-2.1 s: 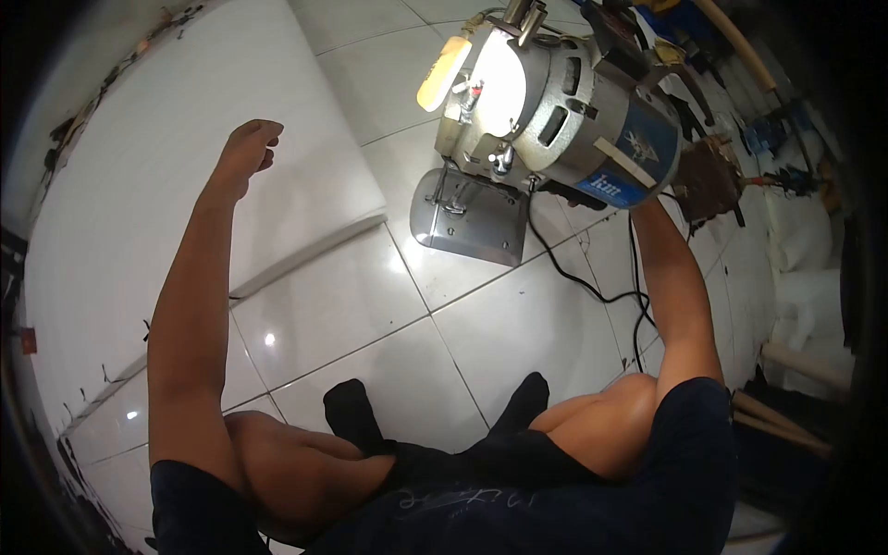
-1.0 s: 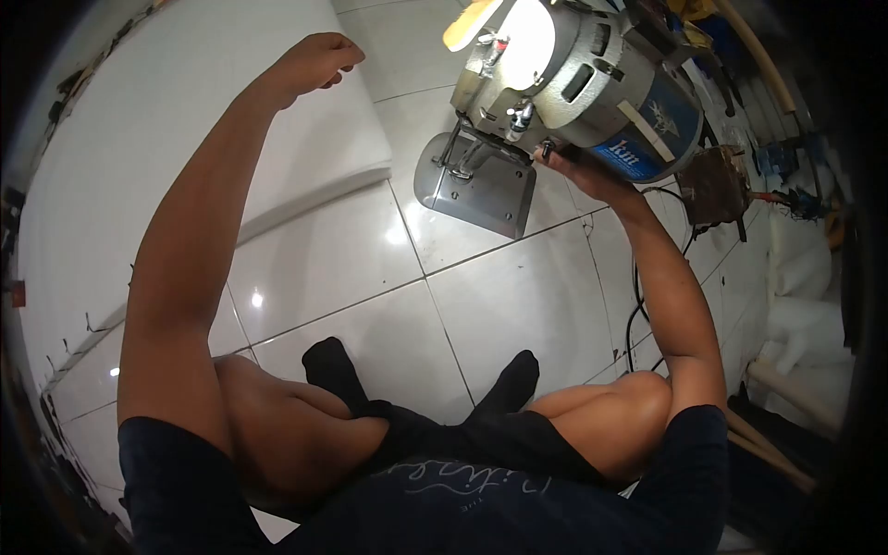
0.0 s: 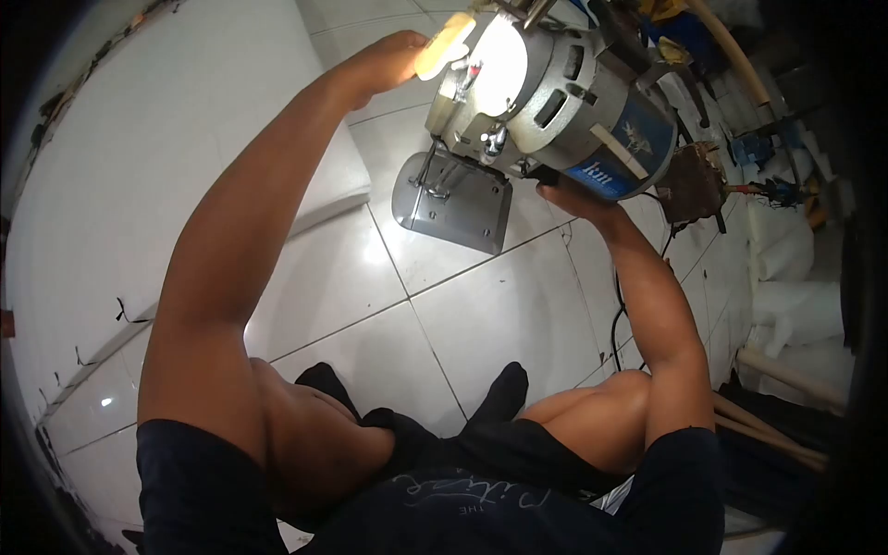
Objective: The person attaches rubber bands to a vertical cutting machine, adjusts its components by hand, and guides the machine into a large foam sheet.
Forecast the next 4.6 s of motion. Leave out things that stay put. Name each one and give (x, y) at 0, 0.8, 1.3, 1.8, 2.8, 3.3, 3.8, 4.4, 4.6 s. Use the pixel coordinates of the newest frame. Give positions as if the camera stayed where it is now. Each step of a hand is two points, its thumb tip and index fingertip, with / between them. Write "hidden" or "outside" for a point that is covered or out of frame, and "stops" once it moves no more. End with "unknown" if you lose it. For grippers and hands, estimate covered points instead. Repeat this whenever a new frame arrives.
left hand: (448, 55)/(429, 55) (454, 63)/(426, 53) (454, 66)/(432, 58) (451, 62)/(424, 52) (450, 59)/(444, 60) (446, 61)/(447, 68) (448, 61)/(446, 71) (442, 71)/(439, 72) (443, 73)/(442, 68)

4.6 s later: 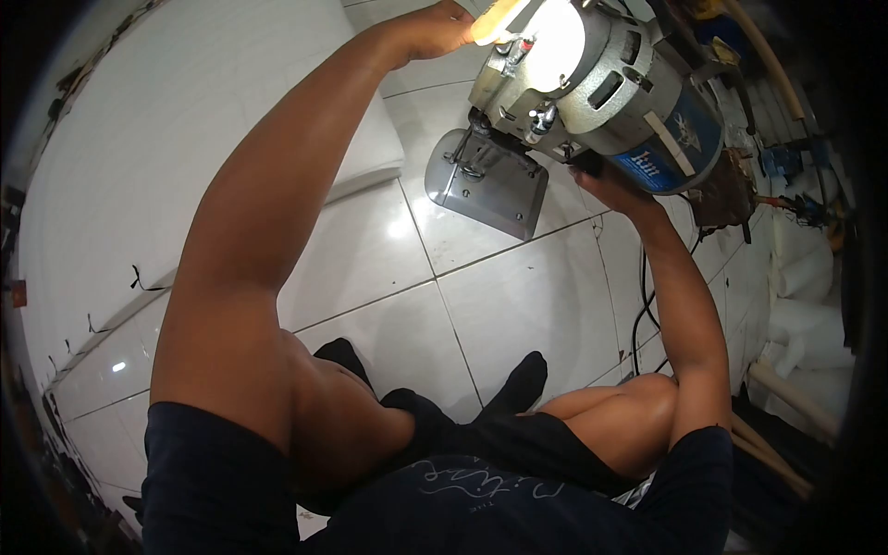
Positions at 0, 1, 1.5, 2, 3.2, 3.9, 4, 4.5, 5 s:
left hand: (491, 47)/(488, 43) (495, 37)/(468, 29) (494, 33)/(470, 28) (498, 33)/(473, 29) (416, 65)/(401, 79) (548, 205)/(521, 188) (555, 196)/(526, 176) (558, 170)/(537, 144) (553, 165)/(535, 138)

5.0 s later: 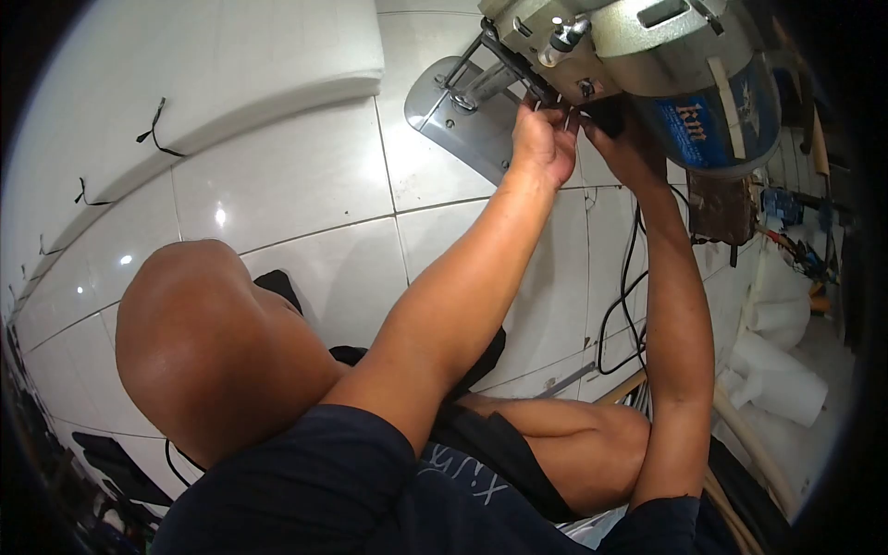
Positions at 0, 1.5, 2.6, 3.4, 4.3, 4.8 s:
silver and blue vertical cutting machine: (610, 64) (608, 53) (609, 79) (602, 57) (614, 44) (604, 51)
left hand: (563, 111)/(547, 77) (553, 110)/(550, 84) (521, 155)/(522, 150) unknown

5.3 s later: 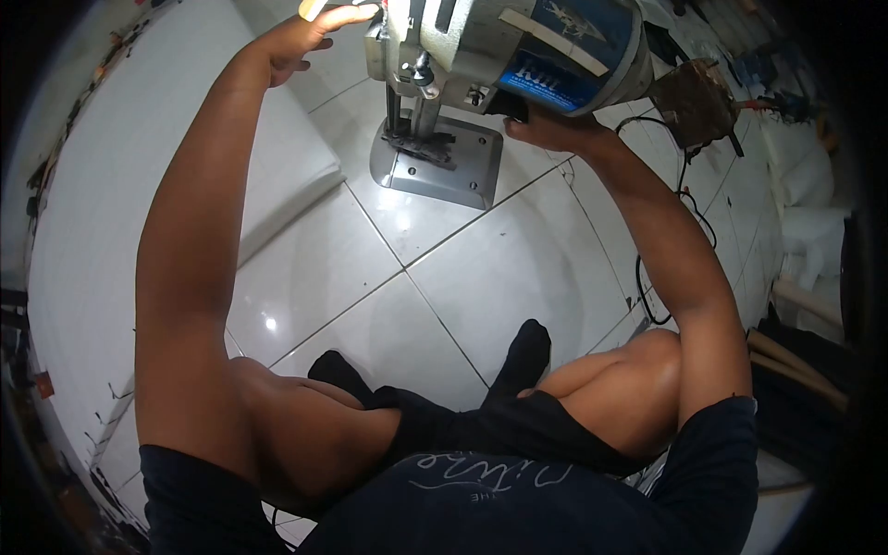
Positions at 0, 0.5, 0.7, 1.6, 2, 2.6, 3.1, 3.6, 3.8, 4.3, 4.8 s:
silver and blue vertical cutting machine: (479, 58) (476, 68) (476, 76) (464, 88) (467, 86) (466, 89) (467, 83) (470, 75) stops
left hand: (335, 46)/(330, 31) (306, 40)/(315, 36) (294, 35)/(306, 34) (301, 15)/(299, 5) (304, 12)/outside (301, 27)/(289, 8) (320, 20)/(305, 14) (326, 21)/(321, 14) (306, 26)/(312, 20) (323, 19)/(319, 12) (317, 23)/(315, 16)

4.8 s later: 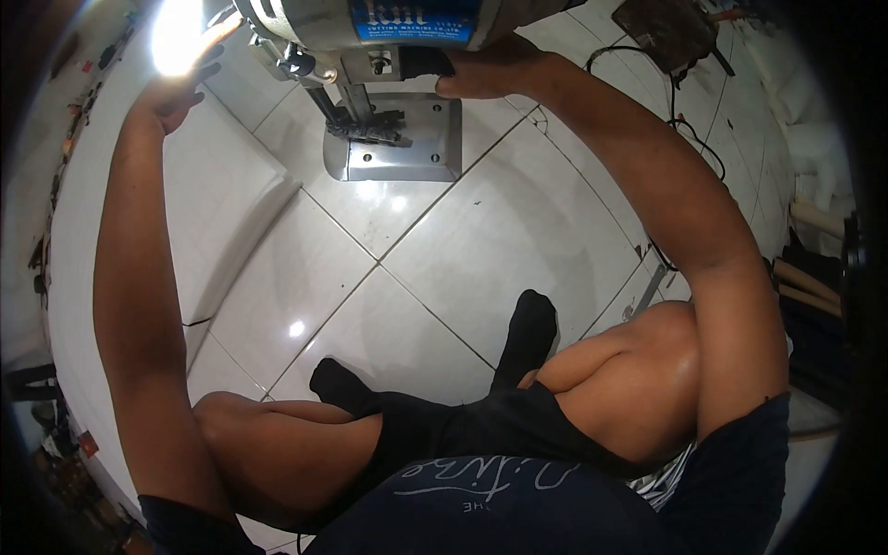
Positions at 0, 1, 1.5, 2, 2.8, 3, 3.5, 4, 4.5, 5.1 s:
silver and blue vertical cutting machine: (380, 44) (382, 33) (382, 31) (394, 28) (352, 38) (350, 38) (359, 34) (371, 1) outside outside
left hand: (207, 51)/(211, 43) (206, 31)/(190, 43) (157, 113)/(158, 128) (266, 265)/(258, 263) (413, 116)/(396, 83) (414, 114)/(395, 79) (409, 96)/(391, 67) (345, 162)/(338, 155) (222, 20)/outside (222, 4)/outside
right hand: (444, 84)/(440, 48) (448, 86)/(440, 52) (450, 84)/(439, 46) (447, 81)/(431, 34) (416, 85)/(432, 75) (418, 90)/(434, 78) (430, 89)/(438, 69) (437, 85)/(430, 47) (437, 80)/(429, 39) (442, 82)/(428, 36)

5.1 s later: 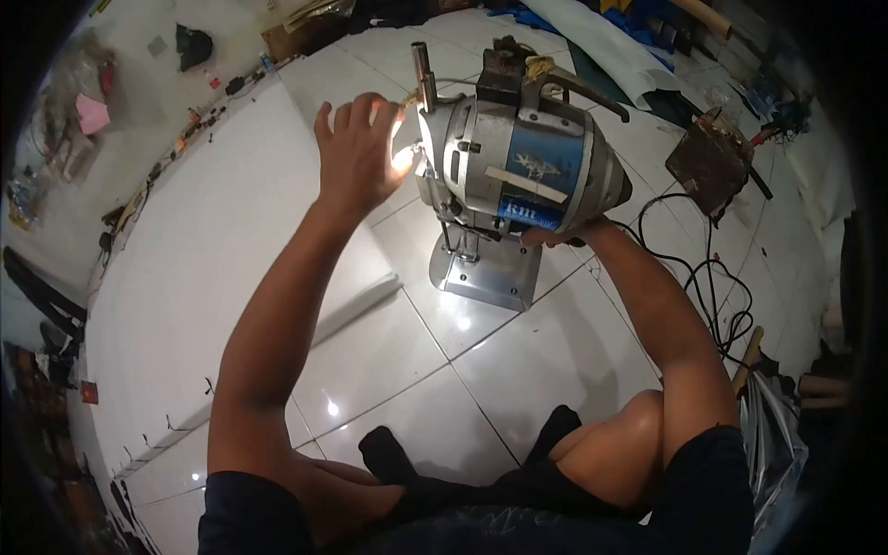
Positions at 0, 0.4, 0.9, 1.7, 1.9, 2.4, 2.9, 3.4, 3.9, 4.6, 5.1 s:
small dark rubber band: hidden hidden hidden (393, 40) (392, 39) (396, 40) (402, 41) (401, 40) (404, 41) (413, 39) (414, 39)
left hand: (407, 151)/(396, 112) (408, 149)/(395, 108) (400, 121)/(387, 81) (388, 45)/(376, 50) (387, 45)/(372, 50) (387, 45)/(373, 51) (390, 46)/(381, 52) (391, 44)/(383, 51) (394, 44)/(386, 52) stops
right hand: (527, 240)/(522, 201) (523, 237)/(520, 199) (524, 243)/(519, 213) (536, 292)/(539, 256) (456, 152)/(485, 171) (409, 30)/(419, 52) (417, 39)/(420, 56) (421, 37)/(426, 55) (416, 41)/(422, 53) (422, 39)/(446, 56) (427, 35)/(441, 43)

